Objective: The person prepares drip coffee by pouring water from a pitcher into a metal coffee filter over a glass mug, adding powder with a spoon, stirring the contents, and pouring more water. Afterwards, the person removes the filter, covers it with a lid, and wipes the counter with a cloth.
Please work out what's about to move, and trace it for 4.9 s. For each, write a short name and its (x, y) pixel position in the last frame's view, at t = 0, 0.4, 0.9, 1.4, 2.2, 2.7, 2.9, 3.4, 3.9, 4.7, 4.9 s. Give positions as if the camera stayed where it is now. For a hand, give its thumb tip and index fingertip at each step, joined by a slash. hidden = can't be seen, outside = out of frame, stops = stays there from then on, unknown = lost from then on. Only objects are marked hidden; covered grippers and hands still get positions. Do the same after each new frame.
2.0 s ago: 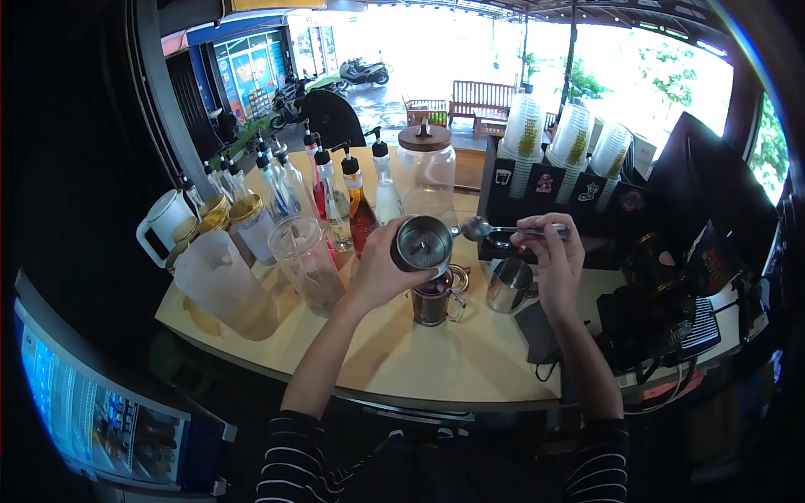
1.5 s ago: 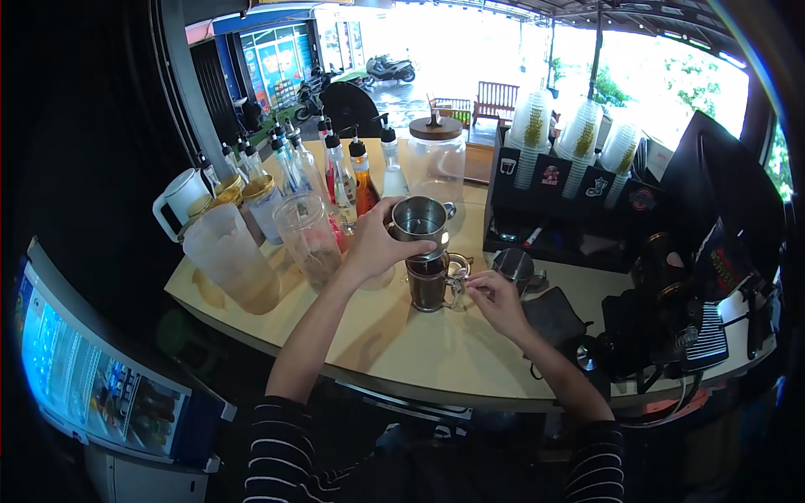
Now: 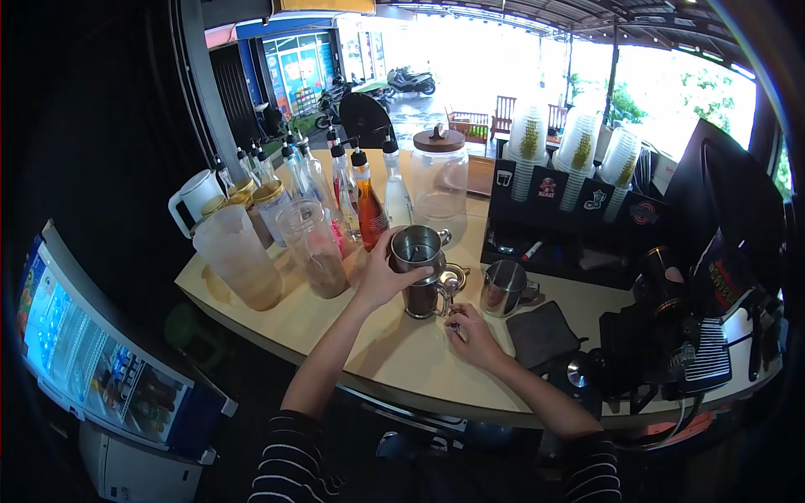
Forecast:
clear open powder jar: (314, 248) (314, 248) (315, 238) (327, 255) (338, 260) (339, 259) (338, 259) (335, 259) (331, 249) (322, 240) (324, 242)
white plastic spoon: hidden hidden hidden hidden hidden hidden hidden hidden (316, 227) (448, 230) (455, 234)
left hand: (430, 272)/(408, 231) (383, 275)/(346, 231) (335, 272)/(306, 243) (331, 285)/(312, 240) (331, 288)/(312, 240) (332, 289)/(313, 241) (332, 288)/(313, 240) (331, 286)/(311, 239) (331, 285)/(307, 241) (340, 283)/(324, 247) (345, 281)/(328, 254)
right hand: (448, 331)/(448, 324) (461, 319)/(460, 312) (359, 248)/(350, 238) (309, 248)/(309, 246) (342, 274)/(339, 259) (324, 264)/(320, 251) (324, 258)/(325, 256) (315, 252)/(315, 250) (320, 232)/(328, 225) (465, 238)/(462, 228) (471, 246)/(470, 236)

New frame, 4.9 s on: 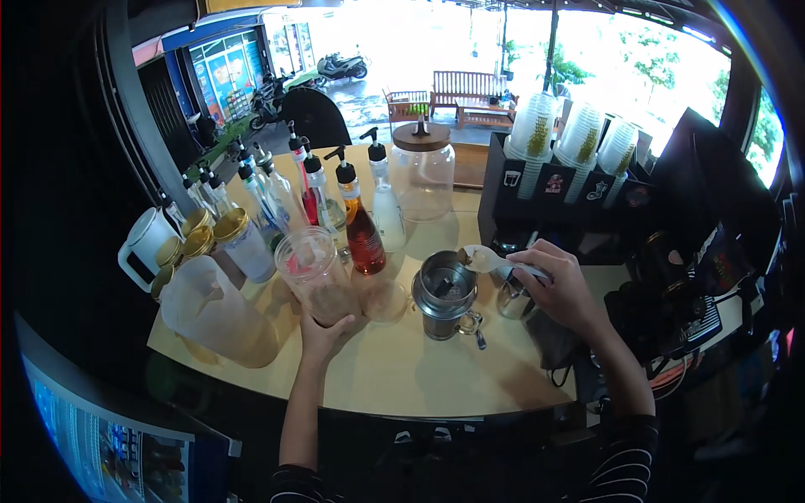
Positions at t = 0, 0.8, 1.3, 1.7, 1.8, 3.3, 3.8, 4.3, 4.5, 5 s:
white plastic spoon: (497, 262) (483, 257) (476, 258) (492, 260) (495, 261) (481, 254) (470, 251) (325, 245) (321, 263) (322, 275)
left hand: (352, 317)/(322, 289) (353, 317)/(325, 291) (353, 319)/(325, 293) (353, 318)/(325, 292) (354, 318)/(327, 292) (353, 319)/(316, 288) (351, 320)/(304, 288) (317, 312)/(293, 288) (304, 310)/(292, 288) (350, 322)/(337, 308)
right hand: (518, 273)/(513, 262) (505, 266)/(498, 254) (495, 268)/(490, 256) (511, 268)/(504, 255) (517, 273)/(509, 259) (499, 270)/(492, 255) (487, 263)/(476, 251) (340, 244)/(318, 237) (329, 252)/(306, 247) (534, 261)/(533, 240)

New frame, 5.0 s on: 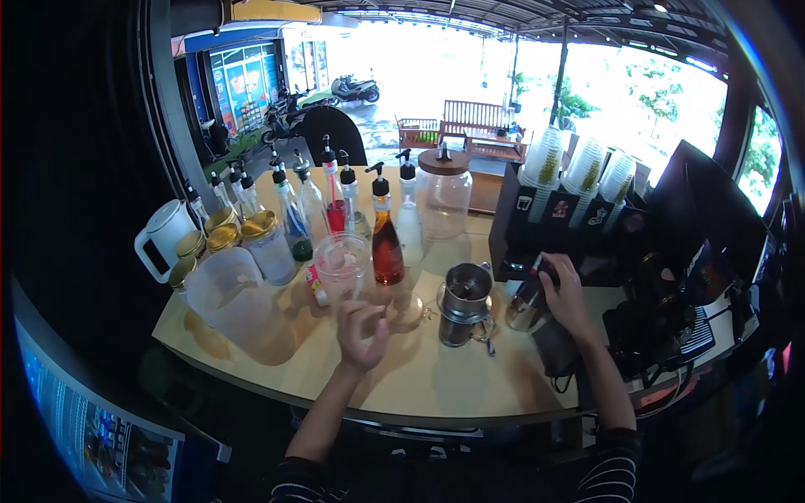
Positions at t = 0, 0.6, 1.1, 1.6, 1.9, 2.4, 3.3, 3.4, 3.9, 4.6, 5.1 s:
small steel pitcher: (527, 306) (534, 307) (543, 271) (509, 249) (495, 246) (486, 245) (499, 239) (498, 239) (493, 238) (507, 239) (508, 243)
left hand: (379, 320)/(369, 305) (487, 308)/(464, 268) (478, 312)/(459, 264) stops
right hand: (543, 273)/(542, 256) (552, 303)/(554, 310) (561, 257)/(570, 260) (516, 233)/(533, 232) (498, 233)/(514, 227) (489, 234)/(503, 221) (501, 226)/(517, 219) (498, 226)/(514, 219) (491, 228)/(506, 218) (504, 230)/(520, 221) (499, 232)/(515, 220)

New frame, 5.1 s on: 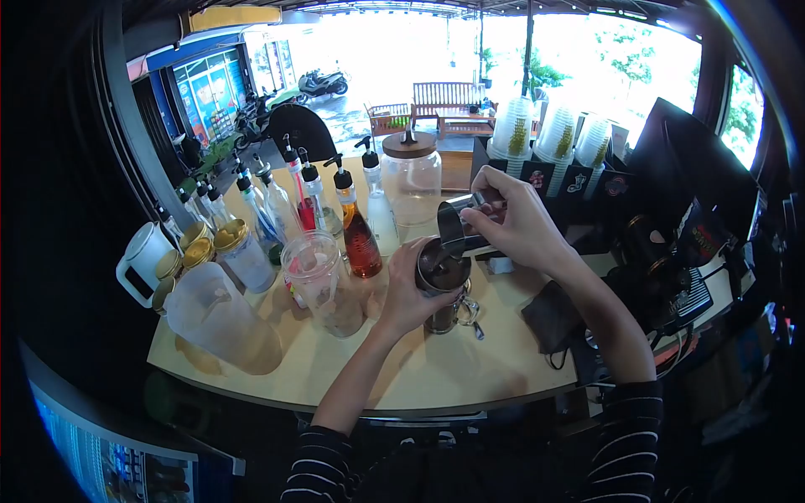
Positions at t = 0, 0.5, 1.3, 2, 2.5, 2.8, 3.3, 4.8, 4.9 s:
metal coffee filter: (443, 268) (442, 260) (432, 241) (436, 251) (434, 256) (434, 257) (447, 255) (439, 256) (439, 256)
metal spoon: (475, 323) (475, 323) (475, 323) (475, 323) (470, 313) (478, 306) (503, 247) (454, 255) (453, 256)
small steel pitcher: (464, 225) (494, 223) (529, 281) (530, 279) (531, 288) stops
left hand: (459, 293)/(433, 239) (453, 286)/(434, 232) (444, 266)/(423, 214) (453, 274)/(420, 226) (453, 277)/(418, 232) (454, 278)/(420, 234) (467, 276)/(436, 230) (446, 286)/(439, 225) (445, 286)/(441, 226)
right hand: (465, 211)/(481, 197) (489, 209)/(508, 196) (542, 264)/(551, 269) (544, 266)/(547, 264) (470, 310)/(471, 307) (472, 302)/(481, 307) (519, 258)/(518, 252) (478, 256)/(468, 251) (472, 270)/(469, 262)

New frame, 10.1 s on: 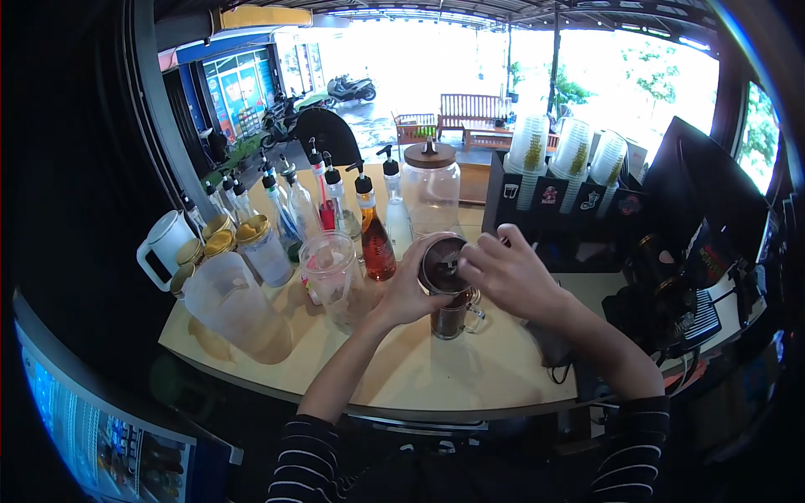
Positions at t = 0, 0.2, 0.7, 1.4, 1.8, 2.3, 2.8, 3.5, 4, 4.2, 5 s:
metal spoon: (455, 267) (458, 268) (456, 262) (465, 263) (460, 267) (460, 276) (473, 278) (466, 270) (467, 263) (467, 264) (464, 274)
left hand: (455, 297)/(447, 236) (455, 296)/(452, 238) (461, 295)/(450, 238) (457, 297)/(453, 238) (467, 295)/(454, 240) (467, 298)/(448, 248) (470, 298)/(453, 249) (473, 302)/(441, 245) (475, 292)/(437, 245) (479, 295)/(441, 246) (479, 300)/(448, 244)
right hand: (478, 277)/(470, 267) (480, 279)/(472, 272) (476, 276)/(472, 266) (487, 271)/(484, 265) (480, 282)/(476, 269) (480, 290)/(474, 277) (493, 292)/(486, 283) (487, 286)/(483, 277) (487, 287)/(485, 269) (485, 287)/(481, 273) (484, 291)/(478, 271)

